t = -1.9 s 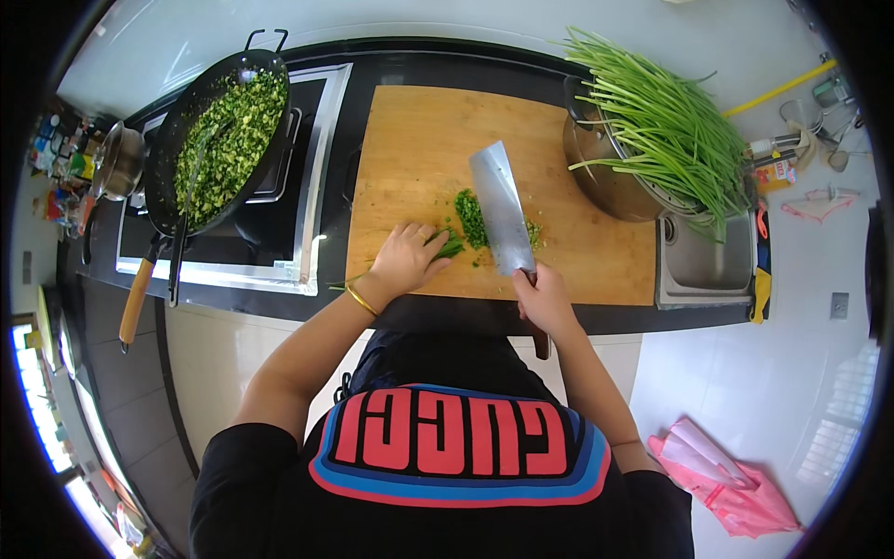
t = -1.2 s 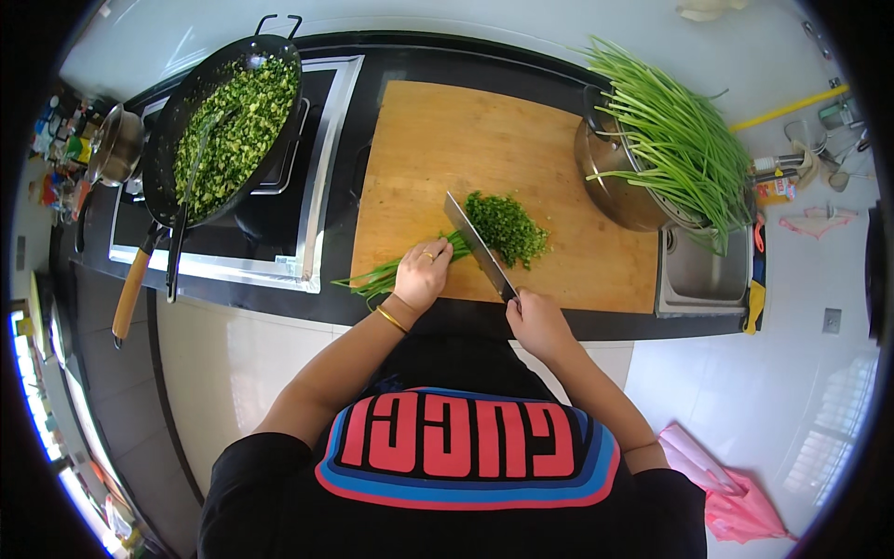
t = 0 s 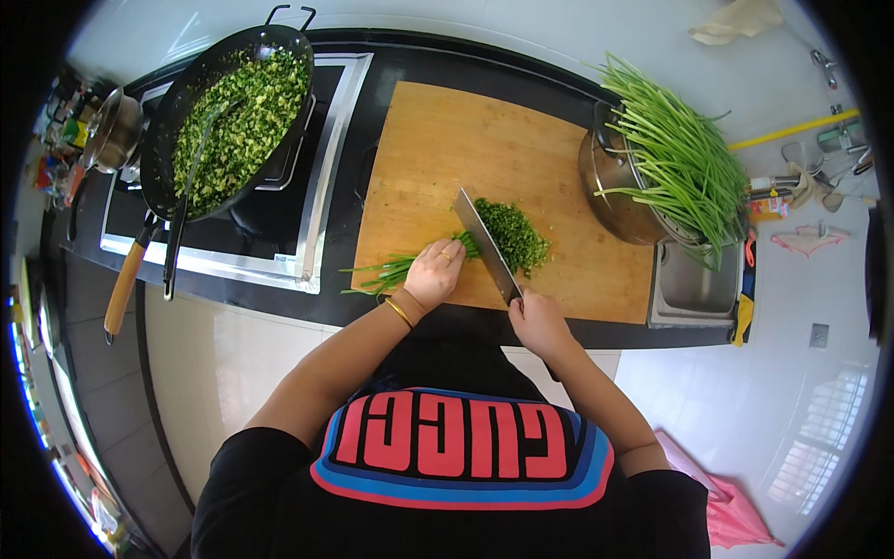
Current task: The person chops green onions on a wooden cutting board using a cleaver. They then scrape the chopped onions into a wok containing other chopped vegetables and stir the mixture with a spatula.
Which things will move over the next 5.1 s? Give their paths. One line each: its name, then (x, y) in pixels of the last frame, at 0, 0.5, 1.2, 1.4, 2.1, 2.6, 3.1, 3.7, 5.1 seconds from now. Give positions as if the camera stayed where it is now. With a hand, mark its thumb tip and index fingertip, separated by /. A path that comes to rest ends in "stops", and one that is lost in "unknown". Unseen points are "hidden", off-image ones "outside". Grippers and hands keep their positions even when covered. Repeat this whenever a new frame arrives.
steel cleaver: (489, 250) (472, 226) (487, 247) (488, 255) (482, 215) (482, 256) (469, 244) (492, 242) (492, 251)
right hand: (514, 301)/(521, 305) (490, 277)/(497, 282) (512, 302)/(517, 305) (514, 312)/(517, 313) (499, 269)/(502, 271) (509, 312)/(512, 313) (493, 294)/(498, 297) (510, 296)/(515, 299) (517, 304)/(523, 310)

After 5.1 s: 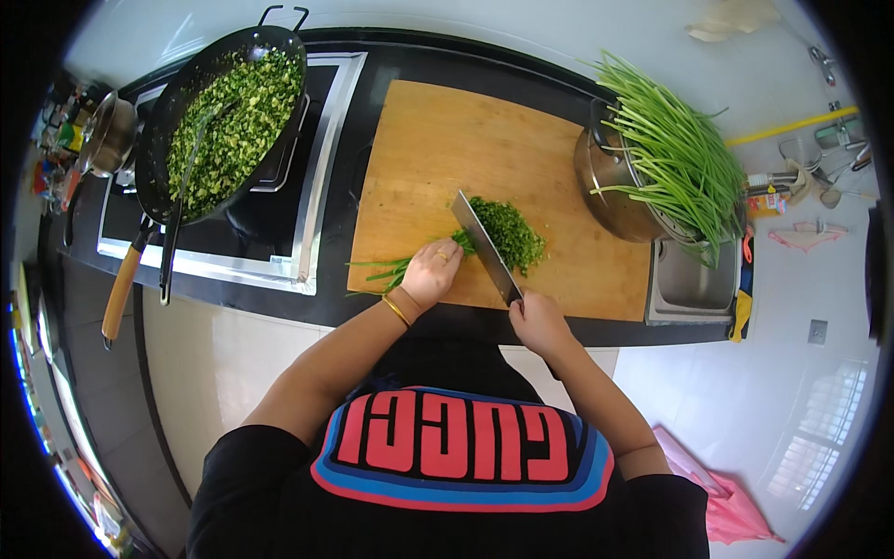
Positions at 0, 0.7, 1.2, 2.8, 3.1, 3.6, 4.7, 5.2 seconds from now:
steel cleaver: (487, 250) (485, 236) (477, 240) (477, 243) (472, 245) (473, 211) (474, 237) (489, 236)
right hand: (513, 303)/(520, 308) (509, 291)/(516, 298) (497, 290)/(504, 300) (502, 296)/(510, 301) (496, 297)/(503, 303) (493, 266)/(497, 271) (495, 287)/(500, 291) (510, 290)/(514, 288)

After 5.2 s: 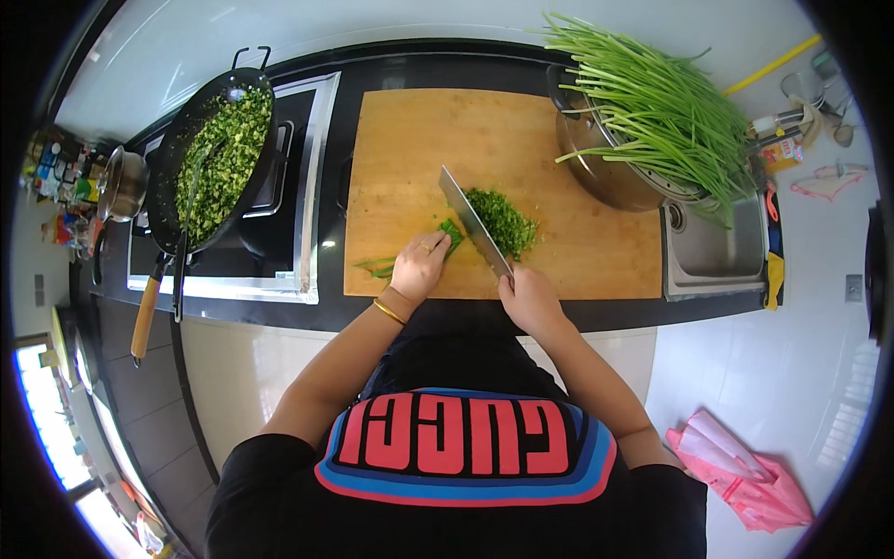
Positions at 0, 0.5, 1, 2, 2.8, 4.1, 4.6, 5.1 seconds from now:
steel cleaver: (476, 226) (465, 231) (468, 215) (469, 229) (469, 229) (464, 234) (460, 231) (441, 215)
right hand: (504, 279)/(511, 277) (496, 278)/(504, 281) (497, 264)/(506, 267) (501, 277)/(511, 280) (500, 276)/(511, 280) (492, 282)/(502, 288) (496, 276)/(505, 281) (472, 259)/(482, 264)

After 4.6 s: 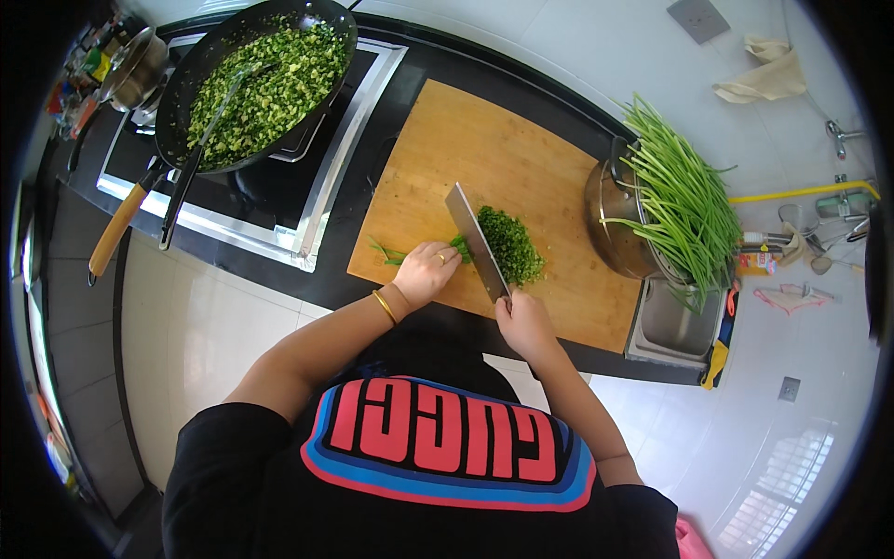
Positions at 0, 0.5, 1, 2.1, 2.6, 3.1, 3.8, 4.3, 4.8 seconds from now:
steel cleaver: (478, 246) (462, 224) (477, 255) (465, 226) (478, 253) (482, 237) (499, 252) (479, 259) (477, 250)
left hand: (450, 270)/(458, 258) (448, 272)/(458, 259) (447, 262)/(455, 256) (447, 272)/(454, 263) (445, 265)/(453, 258) (442, 265)/(453, 258) (447, 250)/(454, 246) (445, 261)/(451, 254) (446, 265)/(453, 255)
right hand: (500, 298)/(504, 304) (480, 275)/(485, 282) (500, 305)/(507, 310) (476, 282)/(480, 289) (496, 305)/(502, 313) (490, 291)/(494, 299) (500, 310)/(504, 322) (499, 310)/(505, 318) (501, 300)/(505, 305)

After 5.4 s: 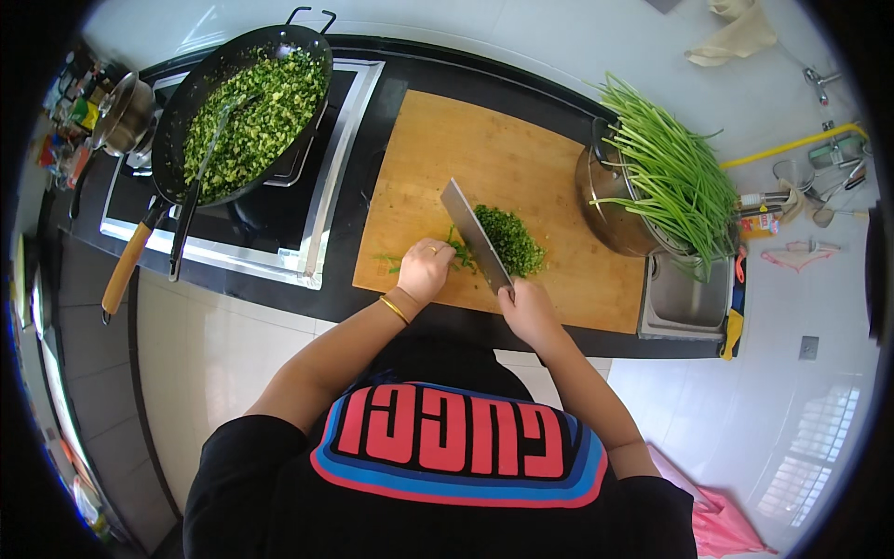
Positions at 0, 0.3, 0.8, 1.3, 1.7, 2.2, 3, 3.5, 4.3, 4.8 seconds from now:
steel cleaver: (478, 240) (475, 252) (474, 229) (463, 247) (474, 224) (469, 253) (469, 257) (460, 226) (462, 232) (468, 250)
right hand: (502, 288)/(507, 293) (499, 300)/(507, 307) (495, 280)/(500, 287) (484, 293)/(492, 298) (494, 274)/(500, 281) (495, 302)/(504, 309) (495, 307)/(503, 316) (480, 272)/(485, 279) (481, 282)/(485, 287) (483, 298)/(490, 305)

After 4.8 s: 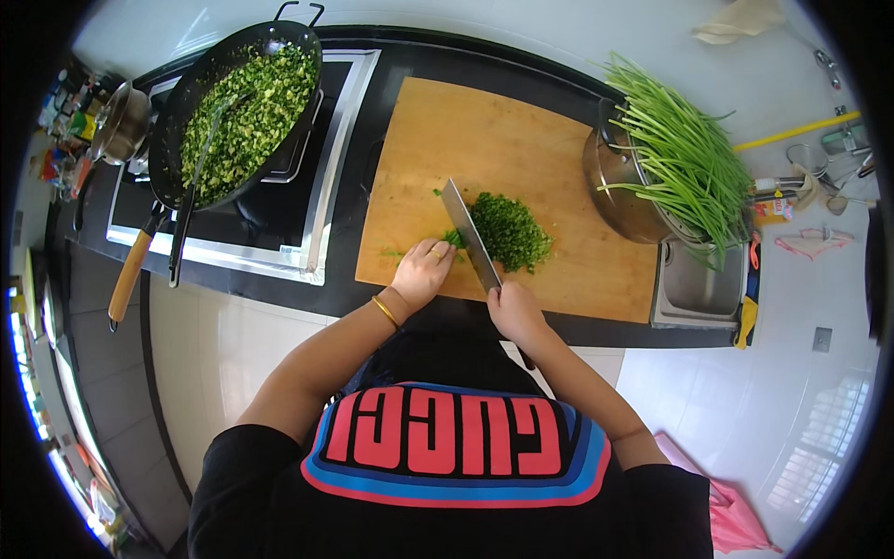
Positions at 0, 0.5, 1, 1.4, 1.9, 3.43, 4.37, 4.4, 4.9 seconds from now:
steel cleaver: (472, 239) (472, 238) (473, 224) (461, 230) (474, 241) (442, 227) (486, 224) stops
left hand: (449, 261)/(454, 249) (443, 264)/(452, 248) (448, 265)/(453, 249) (450, 267)/(453, 252) (450, 267)/(453, 252) (443, 270)/(447, 254) (444, 236)/(446, 216) (443, 235)/(446, 216) (440, 250)/(436, 238)
right hand: (489, 288)/(497, 295) (499, 289)/(507, 296) (499, 274)/(505, 279) (487, 277)/(494, 280) (501, 289)/(510, 295) (469, 273)/(480, 274) (506, 275)/(510, 280) (506, 275)/(510, 280) (503, 284)/(509, 290)

